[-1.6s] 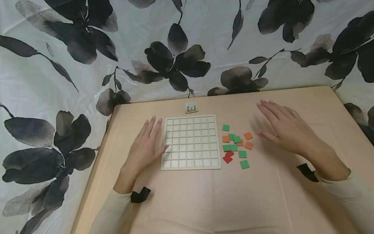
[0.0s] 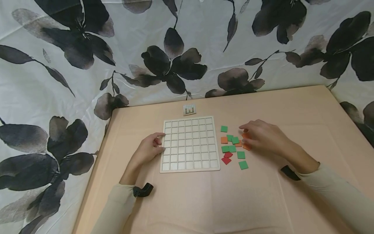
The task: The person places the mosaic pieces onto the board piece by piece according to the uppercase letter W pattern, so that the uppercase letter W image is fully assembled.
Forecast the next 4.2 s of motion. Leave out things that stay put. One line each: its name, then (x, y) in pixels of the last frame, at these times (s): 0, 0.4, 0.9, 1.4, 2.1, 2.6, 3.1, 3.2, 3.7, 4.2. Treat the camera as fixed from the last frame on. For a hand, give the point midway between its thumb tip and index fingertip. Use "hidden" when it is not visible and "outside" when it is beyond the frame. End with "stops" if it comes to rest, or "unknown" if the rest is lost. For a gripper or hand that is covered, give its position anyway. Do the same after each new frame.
green square mosaic tile: (235, 140) (235, 140) (235, 140) (235, 140) (234, 139) (235, 139) (233, 138) (232, 137) (229, 135) (224, 133)
right hand: (242, 136) (239, 139) (235, 143) (234, 142) (233, 142) (234, 141) (233, 141) (232, 141) (227, 137) (223, 135)

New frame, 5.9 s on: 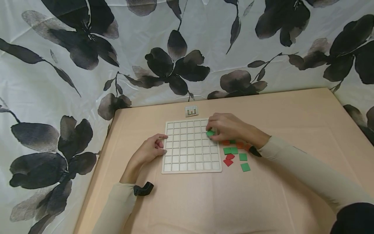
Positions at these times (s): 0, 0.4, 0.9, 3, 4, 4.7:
right hand: (208, 135) (205, 135) (204, 135) (205, 135) (221, 140) (226, 145)

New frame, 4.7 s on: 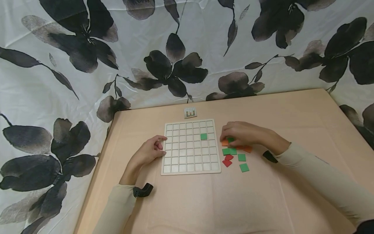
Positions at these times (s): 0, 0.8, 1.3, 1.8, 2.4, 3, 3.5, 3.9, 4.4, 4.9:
orange square mosaic tile: (225, 142) (223, 142) (224, 142) (225, 139) (225, 135) (223, 136) (218, 137) (215, 138) (212, 138) (209, 140)
right hand: (224, 145) (222, 145) (223, 144) (225, 142) (226, 137) (222, 137) (218, 138) (215, 139) (212, 140) (208, 141)

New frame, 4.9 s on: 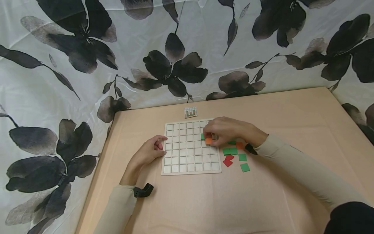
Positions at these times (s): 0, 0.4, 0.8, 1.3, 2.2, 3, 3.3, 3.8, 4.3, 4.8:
right hand: (208, 142) (207, 142) (206, 142) (205, 143) (204, 143) (212, 140) (218, 140) (226, 141) (230, 142) (232, 143)

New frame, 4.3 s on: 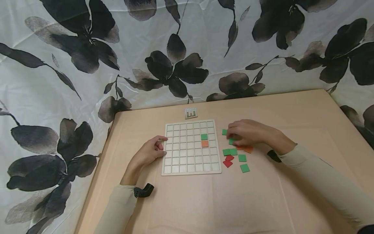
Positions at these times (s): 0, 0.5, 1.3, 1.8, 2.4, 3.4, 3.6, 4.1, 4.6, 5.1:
green square mosaic tile: (231, 142) (231, 142) (232, 141) (232, 140) (233, 139) (231, 134) (231, 133) (227, 135) (224, 139) (221, 140)
right hand: (230, 143) (232, 144) (232, 143) (232, 142) (233, 141) (231, 136) (230, 135) (227, 137) (223, 140) (220, 141)

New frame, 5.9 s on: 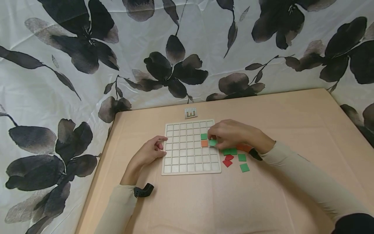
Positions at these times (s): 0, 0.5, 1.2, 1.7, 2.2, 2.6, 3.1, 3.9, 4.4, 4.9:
green square mosaic tile: (213, 143) (209, 145) (204, 151) stops
right hand: (212, 144) (208, 147) (203, 153) (203, 154) (203, 153) (204, 151) (204, 151) (211, 147) (213, 151) (220, 154)

